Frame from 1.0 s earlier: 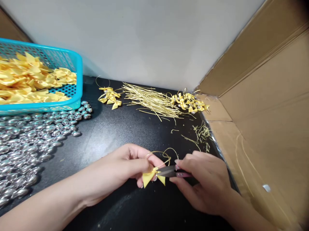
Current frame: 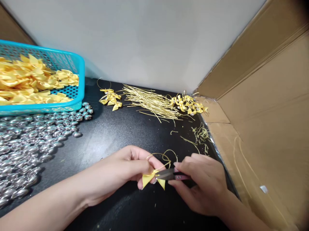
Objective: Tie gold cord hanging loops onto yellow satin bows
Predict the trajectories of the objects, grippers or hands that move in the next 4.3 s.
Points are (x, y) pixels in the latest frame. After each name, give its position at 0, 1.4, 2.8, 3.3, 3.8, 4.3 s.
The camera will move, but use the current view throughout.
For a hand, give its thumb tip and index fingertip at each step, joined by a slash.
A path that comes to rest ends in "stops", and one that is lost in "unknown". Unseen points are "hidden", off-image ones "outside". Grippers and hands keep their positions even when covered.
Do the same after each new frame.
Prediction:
yellow satin bow with bell: (154, 176) (155, 165) (158, 159) (158, 160) (159, 158) (160, 158)
pink thread snips: (174, 175) (178, 168) stops
thin gold cord: (168, 153) (175, 153) stops
left hand: (156, 173)/(167, 180) (162, 160)/(161, 175) (158, 162)/(171, 160) (156, 162)/(168, 153) (158, 162)/(166, 159) (155, 159)/(163, 160)
right hand: (171, 178)/(176, 174) (176, 173)/(179, 172) (173, 173)/(176, 173) stops

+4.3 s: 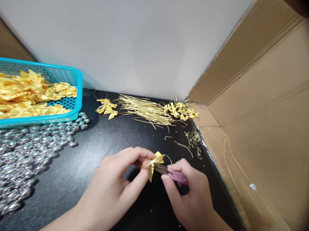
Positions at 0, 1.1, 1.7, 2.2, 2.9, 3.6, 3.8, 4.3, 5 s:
yellow satin bow with bell: (154, 162) (154, 164) (149, 154) (142, 151) (140, 148) (138, 149) (140, 150) (143, 150) (140, 147)
pink thread snips: (169, 172) (168, 170) (174, 165) (163, 134) (169, 145) (165, 143) (161, 150) (162, 147) (157, 157)
thin gold cord: (168, 157) (167, 157) (153, 183) stops
left hand: (149, 164)/(156, 164) (150, 168)/(156, 166) (145, 158)/(151, 154) (141, 144)/(143, 140) (142, 152)/(140, 152) (142, 151)/(139, 150) (141, 155)/(139, 151) (145, 153)/(143, 154) (142, 154)/(143, 155)
right hand: (166, 176)/(168, 177) (164, 173)/(166, 173) (169, 167)/(172, 166) (140, 144)/(147, 148) (144, 149)/(143, 151) (142, 149)/(142, 149) (140, 157)/(145, 151) (143, 152)/(147, 154) (151, 150)/(144, 154)

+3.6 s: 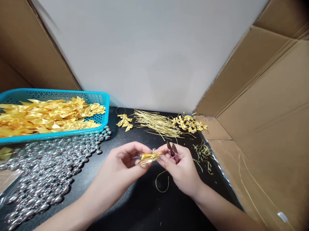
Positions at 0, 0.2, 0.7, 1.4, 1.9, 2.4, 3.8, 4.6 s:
yellow satin bow with bell: (151, 157) (152, 158) (155, 158) (153, 156) (156, 155) (153, 154) (153, 150) (151, 159)
pink thread snips: (173, 153) (170, 158) (171, 156) (167, 165) (163, 172) (175, 176) (169, 142) (168, 147)
left hand: (154, 159)/(152, 158) (153, 162)/(152, 159) (157, 161)/(155, 162) (154, 161)/(155, 162) (154, 159)/(155, 161) (153, 156)/(151, 158) (159, 156)/(155, 152) (152, 147)/(146, 164)
right hand: (154, 156)/(154, 157) (152, 163)/(156, 159) (155, 159)/(158, 161) (161, 159)/(156, 161) (160, 159)/(157, 162) (164, 162)/(166, 160) (156, 145)/(163, 152) (152, 157)/(159, 159)

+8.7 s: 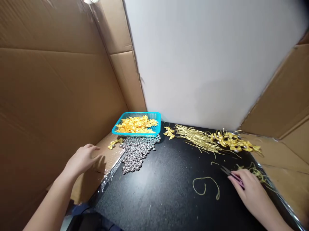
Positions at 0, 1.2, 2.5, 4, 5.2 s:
pink thread snips: (233, 176) (236, 180) (246, 193) stops
thin gold cord: (205, 185) (205, 185) (212, 181) (191, 179) (190, 171)
left hand: (103, 154)/(101, 152) (156, 128)/(156, 124) (200, 182)/(197, 184) (192, 172)/(184, 176) (187, 162)/(188, 170)
right hand: (228, 177)/(231, 176) (231, 176)/(226, 172) (224, 181)/(222, 184) (190, 168)/(188, 167) (192, 168)/(192, 170)

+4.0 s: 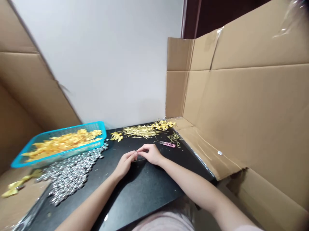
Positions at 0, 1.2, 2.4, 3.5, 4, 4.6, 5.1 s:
thin gold cord: (140, 159) (138, 155) (138, 153) (142, 155) (141, 157) (142, 158) (143, 155)
left hand: (138, 153)/(134, 161) (134, 149)/(137, 155) (138, 153)/(137, 159) (141, 153)/(140, 154) (141, 153)/(140, 153) (140, 152)/(139, 151) (141, 155)/(142, 154)
right hand: (138, 153)/(136, 153) (140, 153)/(140, 154) (136, 156)/(139, 156) (138, 152)/(141, 148) (137, 154)/(141, 149) (139, 154)/(141, 149) (141, 149)/(144, 145)

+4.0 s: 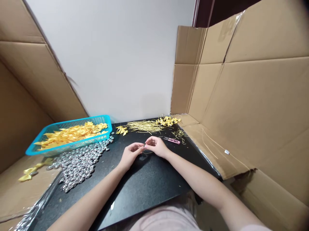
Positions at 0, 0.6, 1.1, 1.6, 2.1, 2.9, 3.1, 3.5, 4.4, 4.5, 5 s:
right hand: (143, 148)/(146, 144) (144, 149)/(147, 144) (147, 143)/(149, 140) (144, 144)/(149, 142) (143, 144)/(148, 144) (145, 149)/(146, 147) (146, 148)/(146, 147) stops

